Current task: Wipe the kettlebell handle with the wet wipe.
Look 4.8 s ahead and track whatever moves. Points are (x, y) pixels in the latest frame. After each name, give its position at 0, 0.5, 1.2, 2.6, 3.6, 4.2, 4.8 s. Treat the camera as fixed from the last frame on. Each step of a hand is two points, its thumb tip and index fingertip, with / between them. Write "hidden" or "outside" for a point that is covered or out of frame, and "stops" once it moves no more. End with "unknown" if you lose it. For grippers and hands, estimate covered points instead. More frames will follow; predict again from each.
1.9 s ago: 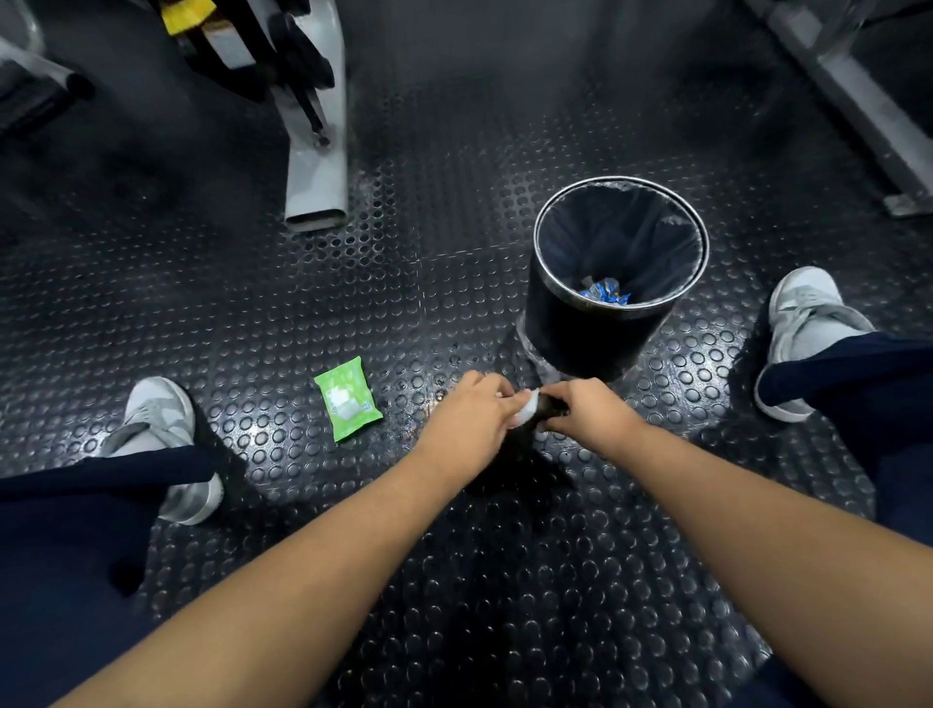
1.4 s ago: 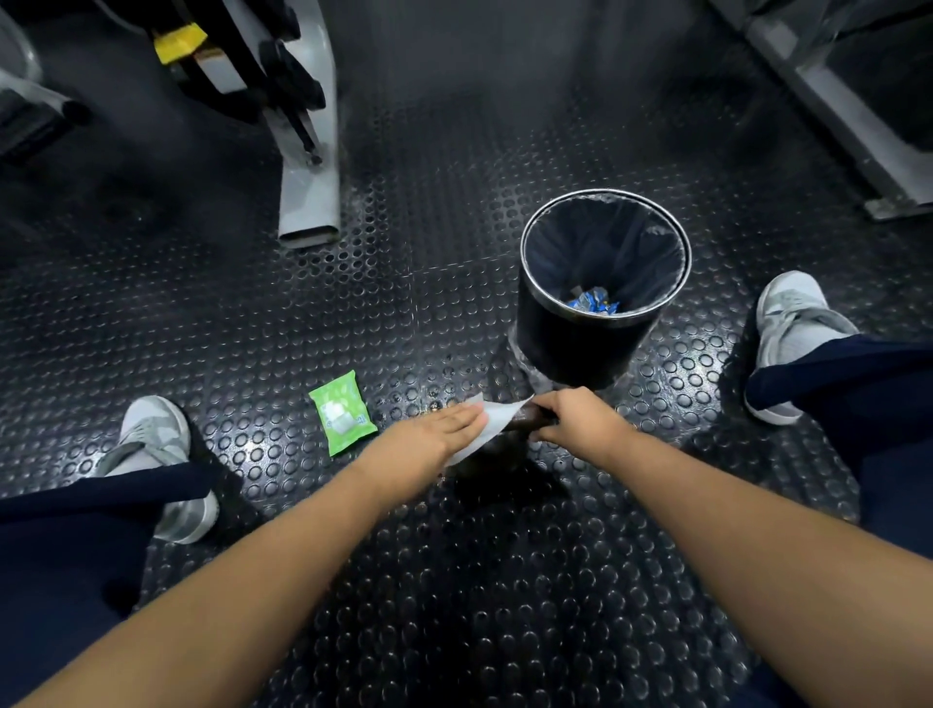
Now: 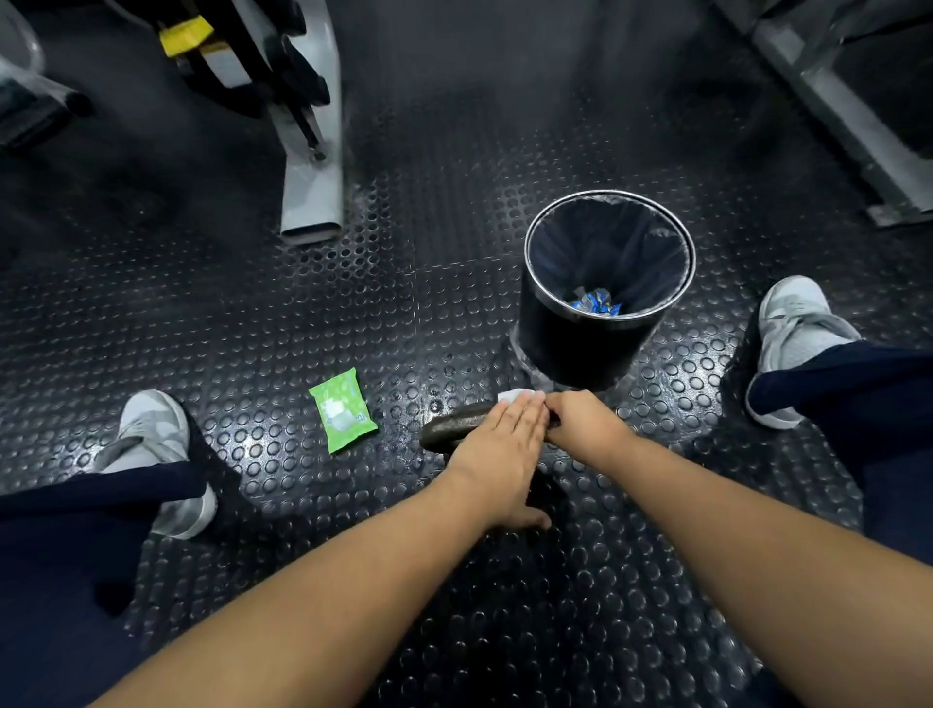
white wet wipe: (515, 397) (444, 442) (475, 436) (482, 436) (461, 436) (454, 444) (515, 413)
left hand: (553, 515)/(544, 402) (478, 484)/(445, 403) (492, 396)/(475, 423) (489, 411)/(491, 404) (460, 425)/(472, 410) (463, 417)/(469, 422) (520, 415)/(523, 409)

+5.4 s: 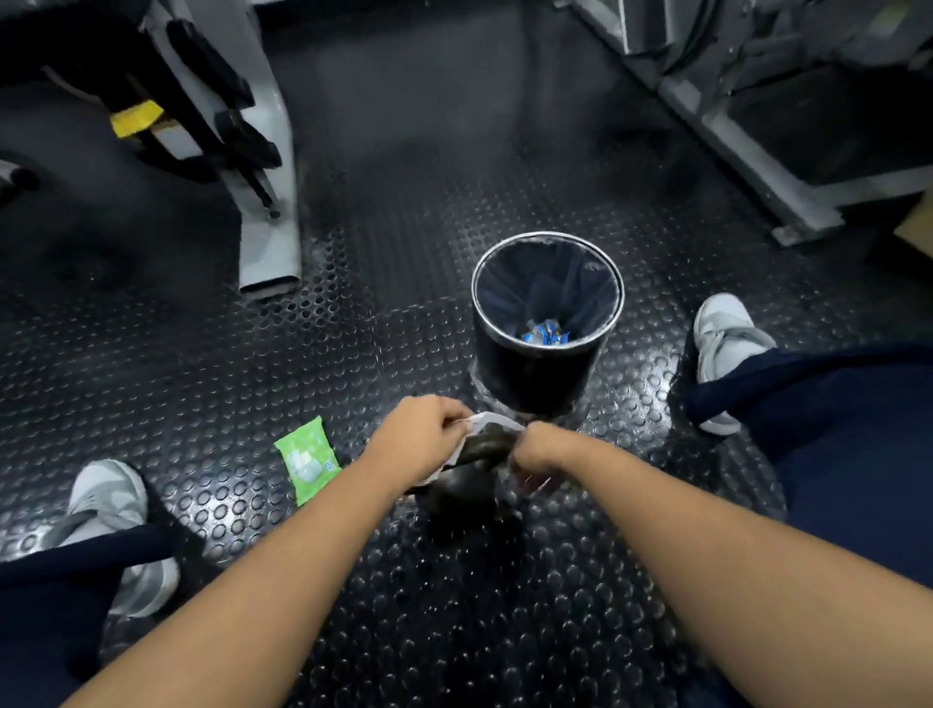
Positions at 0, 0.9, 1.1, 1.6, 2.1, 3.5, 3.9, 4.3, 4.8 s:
white wet wipe: (478, 428) (499, 413) (510, 510) (412, 497) (418, 488) (403, 498) (433, 482) (457, 474) (424, 484)
left hand: (468, 424)/(474, 423) (406, 485)/(405, 466) (404, 477)/(405, 465) (404, 481)/(396, 471) (403, 477)/(396, 471) (403, 482)/(400, 465) (406, 479)/(410, 449) stops
right hand: (520, 468)/(517, 479) (509, 397)/(505, 402) (521, 492)/(522, 497) (426, 466)/(417, 465) (449, 404)/(427, 433) (438, 417)/(417, 452) (464, 404)/(438, 436) (498, 385)/(461, 410) (462, 394)/(444, 435)

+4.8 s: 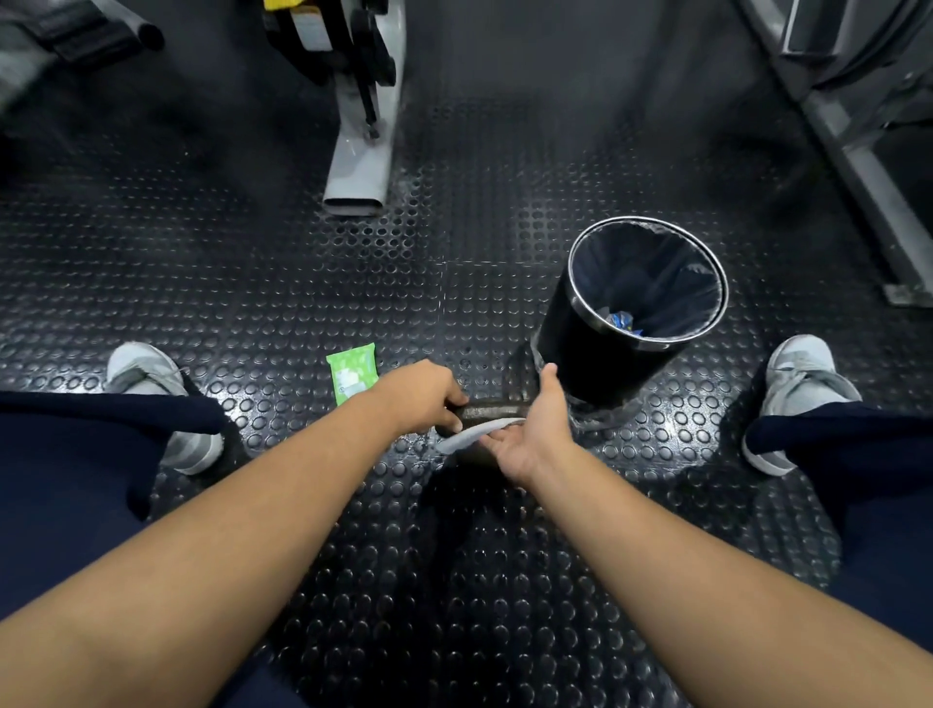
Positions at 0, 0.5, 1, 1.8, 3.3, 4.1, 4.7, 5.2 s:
white wet wipe: (475, 434) (456, 437) (475, 435) (501, 408) (522, 418) (475, 435) stops
left hand: (457, 426)/(463, 396) (457, 423)/(465, 400) (459, 428)/(464, 401) (457, 424)/(447, 415) stops
right hand: (540, 358)/(503, 393) (518, 356)/(489, 397) (533, 373)/(502, 400) (574, 376)/(514, 384) (597, 384)/(536, 388) (526, 377)/(468, 399) (537, 384)/(469, 407) (539, 380)/(476, 403)

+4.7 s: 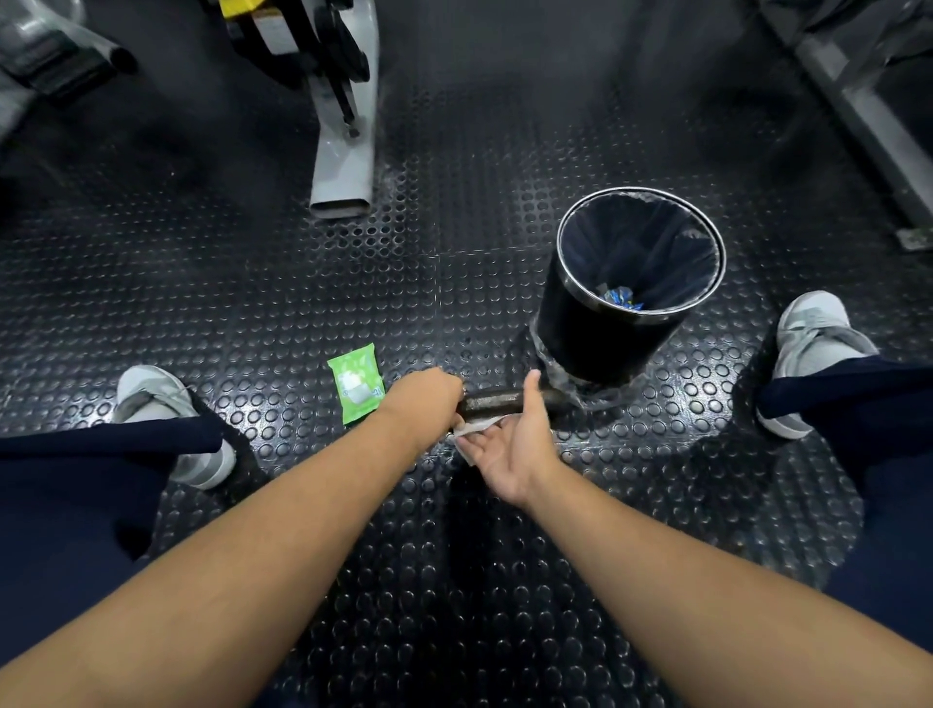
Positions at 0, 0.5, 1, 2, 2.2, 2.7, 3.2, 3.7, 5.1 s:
white wet wipe: (475, 428) (474, 432) (496, 421) (488, 431) (502, 421) (503, 431) (474, 431) (471, 440) (502, 403)
left hand: (457, 420)/(442, 405) (458, 421)/(443, 406) (459, 422)/(441, 411) (461, 421)/(441, 410) (459, 421)/(443, 411) (459, 423)/(441, 411) (459, 420)/(441, 408) (459, 420)/(441, 407) (457, 393)/(451, 398)
right hand: (533, 370)/(468, 400) (534, 366)/(475, 395) (559, 360)/(523, 383) (551, 369)/(503, 398) (577, 369)/(531, 390) (567, 372)/(524, 399) (545, 369)/(492, 397) (523, 376)/(474, 409) (507, 381)/(496, 376)

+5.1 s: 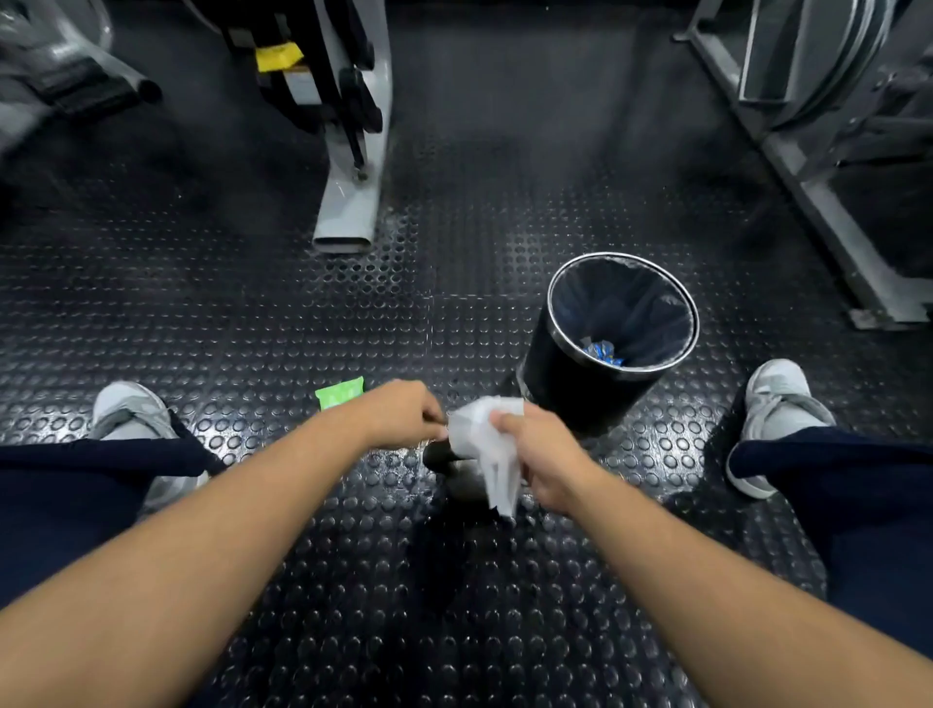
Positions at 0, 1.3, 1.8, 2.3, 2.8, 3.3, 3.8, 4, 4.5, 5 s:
white wet wipe: (488, 444) (483, 277) (478, 272) (464, 336) (401, 427) (437, 428) (440, 474) (437, 472) (429, 476) (432, 452)
left hand: (445, 431)/(440, 436) (402, 287)/(423, 283) (380, 226)/(414, 207) (480, 332)/(487, 338) (423, 415)/(400, 431) (493, 396)/(439, 428) (454, 390)/(470, 444) (468, 381)/(458, 431) (486, 400)/(473, 444) (447, 364)/(444, 429)
right hand: (494, 423)/(485, 417) (542, 276)/(561, 274) (579, 245)/(584, 239) (470, 303)/(465, 234) (474, 463)/(463, 418) (474, 485)/(458, 417) (470, 485)/(465, 410) (475, 482)/(466, 410) stops

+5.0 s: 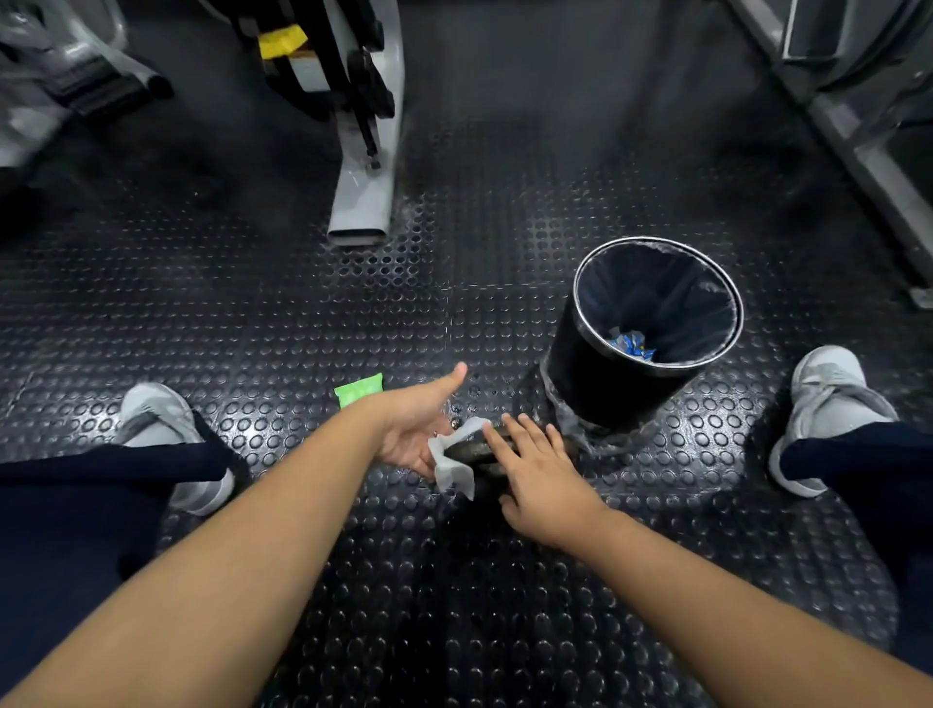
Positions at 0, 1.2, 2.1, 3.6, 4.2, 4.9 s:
white wet wipe: (453, 458) (459, 476) (451, 468) (461, 481) (447, 480) (442, 468)
left hand: (467, 367)/(465, 433) (480, 401)/(494, 444) (473, 389)/(482, 442) (465, 387)/(504, 465) (496, 381)/(481, 436) (477, 381)/(470, 445)

